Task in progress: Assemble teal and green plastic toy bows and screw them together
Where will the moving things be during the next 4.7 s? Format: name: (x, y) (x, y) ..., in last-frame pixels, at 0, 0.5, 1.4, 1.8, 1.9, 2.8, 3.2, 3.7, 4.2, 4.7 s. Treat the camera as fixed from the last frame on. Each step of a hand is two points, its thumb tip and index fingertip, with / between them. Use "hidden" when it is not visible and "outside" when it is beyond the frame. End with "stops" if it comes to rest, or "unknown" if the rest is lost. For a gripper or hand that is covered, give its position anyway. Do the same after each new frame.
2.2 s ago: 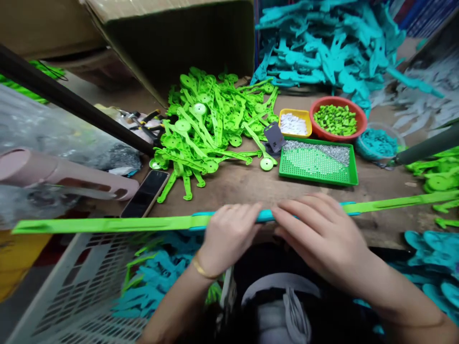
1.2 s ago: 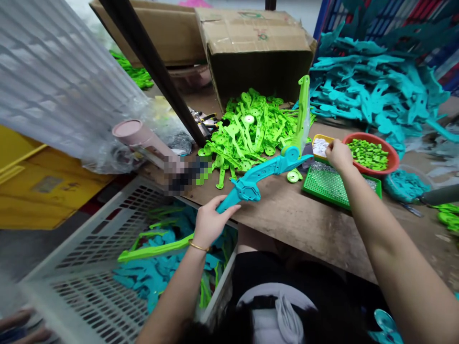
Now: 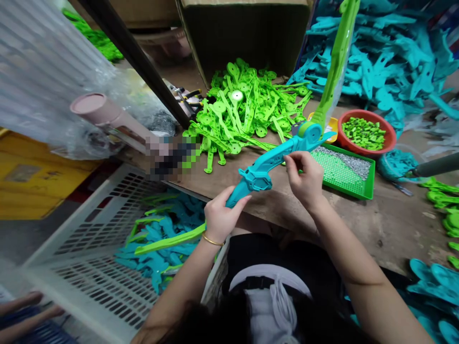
assembled teal and green toy bow: (255, 178) (89, 226) hidden hidden hidden hidden hidden hidden hidden hidden
teal bow body half-shell: hidden hidden hidden outside outside (314, 203) (318, 203) (323, 208) (319, 208) (328, 209)
thin LED wire harness: hidden hidden outside outside outside (283, 201) (299, 198) (302, 197) (324, 174) (335, 174)
left hand: (248, 196)/(239, 190) (131, 235)/(121, 237) (265, 233)/(269, 232) (285, 243)/(293, 243) (288, 244)/(296, 245) (276, 210)/(275, 198) (274, 209)/(269, 207) (269, 190)/(266, 191) (301, 183)/(301, 187) (300, 191)/(307, 192)
right hand: (286, 158)/(285, 162) (287, 198)/(288, 185) outside outside outside (305, 208)/(305, 193) (363, 217)/(357, 211) (360, 229)/(353, 224) (357, 226)/(353, 227) (360, 223)/(361, 218)

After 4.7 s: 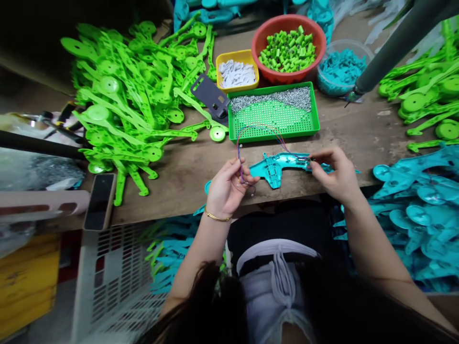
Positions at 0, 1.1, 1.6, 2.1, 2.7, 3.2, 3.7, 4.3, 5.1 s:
thin LED wire harness: (258, 125) (251, 124) (247, 123) (245, 128) (272, 110) (309, 132) (318, 134) (320, 145) (302, 143)
left hand: (239, 163)/(244, 162) (225, 161)/(229, 158) (220, 161)/(224, 158) (218, 161)/(221, 158) (275, 148)/(272, 147) (272, 152)/(268, 156) (244, 148)/(241, 148) (228, 143)/(226, 144) (274, 164)/(270, 164)
right hand: (312, 164)/(312, 158) (308, 160)/(312, 152) (305, 170)/(306, 162) (301, 171)/(300, 165) (278, 164)/(276, 165) (358, 118)/(354, 119) (397, 122)/(384, 107) (406, 134)/(429, 99) (276, 171)/(273, 166)

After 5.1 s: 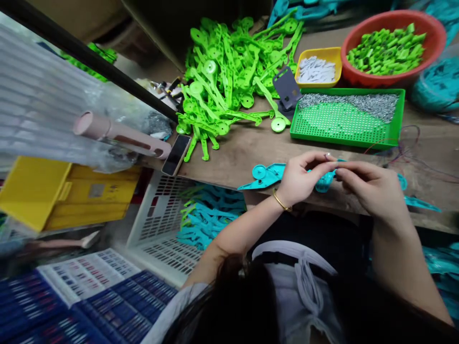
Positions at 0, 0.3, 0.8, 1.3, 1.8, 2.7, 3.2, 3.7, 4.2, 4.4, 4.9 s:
teal bow body half-shell: (326, 178) (326, 178) (325, 170) (323, 170) (325, 171) (318, 167) (307, 168) (305, 170) (308, 172) (312, 173) (321, 173)
thin LED wire harness: (402, 148) (398, 151) (402, 150) (396, 149) (394, 151) (387, 151) (373, 149) (362, 148) (361, 153) (356, 155) (328, 168)
left hand: (342, 165)/(336, 164) (332, 169)/(333, 169) (314, 175)/(315, 173) (313, 177)/(313, 176) (316, 180)/(314, 174) (295, 167)/(295, 168) (278, 161)/(277, 163) (278, 159)/(276, 161) (259, 147)/(257, 152) (246, 143)/(244, 149) (225, 155)/(220, 158)
right hand: (336, 173)/(331, 167) (346, 167)/(345, 167) (363, 172)/(359, 172) (356, 178)/(355, 183) (345, 173)/(346, 180) (334, 174)/(330, 171) (318, 174)/(317, 174) (320, 183)/(314, 180) (349, 187)/(378, 169) (350, 192)/(375, 171) (368, 189)/(391, 165)

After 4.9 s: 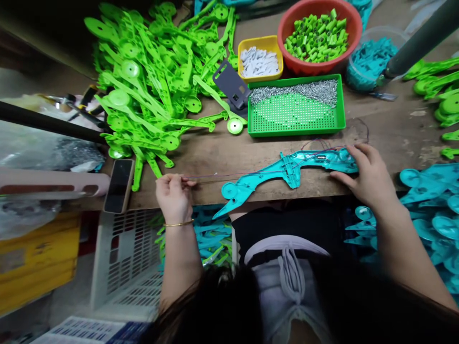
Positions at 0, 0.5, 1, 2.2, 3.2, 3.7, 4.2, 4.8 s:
teal bow body half-shell: (289, 167) (292, 167) (292, 166) (291, 162) (295, 156) stops
thin LED wire harness: (294, 160) (293, 165) (297, 164) (318, 158) (287, 164) (270, 169) (274, 166) (279, 168)
green bow limb with round hub: (219, 99) (219, 99) (219, 99) (225, 154) (226, 171) (221, 171) (225, 169) (227, 178)
left hand: (181, 173)/(177, 178) (167, 175)/(165, 179) (199, 189)/(196, 191) (231, 176)/(228, 168) (260, 189)/(252, 174) (221, 194)/(223, 188) (214, 163)/(218, 163) (212, 177)/(215, 177)
right hand: (332, 172)/(344, 146) (338, 172)/(355, 145) (232, 212)/(219, 189) (281, 156)/(279, 156) (264, 167)/(257, 164) (234, 186)/(231, 187) (236, 183)/(234, 176) (244, 184)/(245, 184)

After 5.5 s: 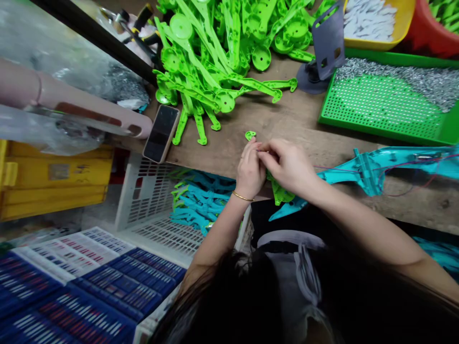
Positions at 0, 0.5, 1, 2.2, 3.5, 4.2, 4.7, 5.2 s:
teal bow body half-shell: (367, 170) (367, 170) (365, 148) (381, 180) (381, 188) (378, 185) stops
thin LED wire harness: (337, 170) (341, 147) (344, 153) (363, 177) (369, 185) (375, 183) (360, 181) (357, 189)
green bow limb with round hub: (268, 172) (271, 169) (267, 158) (294, 161) (300, 158) (317, 155) (301, 164) (297, 164)
left hand: (264, 157)/(264, 146) (273, 160)/(274, 148) (313, 184)/(313, 158) (326, 195)/(330, 179) (324, 192)/(327, 190) (332, 179)/(330, 180) (294, 174)/(293, 177) unknown
right hand: (262, 154)/(258, 156) (283, 155)/(278, 155) (433, 129)/(426, 107) (434, 180)/(425, 174) (454, 192)/(453, 171) outside outside (282, 204)/(274, 184)

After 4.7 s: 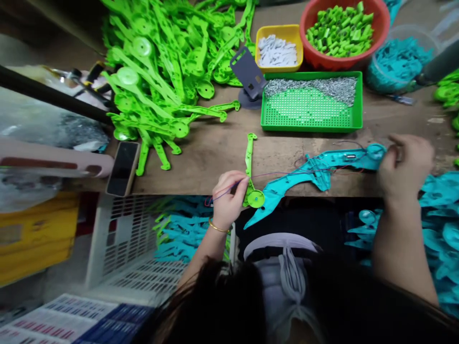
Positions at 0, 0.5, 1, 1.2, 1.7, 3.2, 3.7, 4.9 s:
thin LED wire harness: (301, 171) (285, 177) (264, 158) (260, 166) (241, 170) (282, 173) (284, 173) (289, 171)
green bow limb with round hub: (249, 168) (248, 169) (247, 170) (237, 173) (245, 197) (232, 175) (234, 175) (240, 169)
right hand: (385, 148)/(378, 138) (229, 206)/(221, 190) (278, 154)/(270, 154) (266, 165)/(266, 169) (237, 170)/(244, 173) (241, 173)/(243, 171) (244, 184)/(242, 176) (246, 185)/(243, 176)

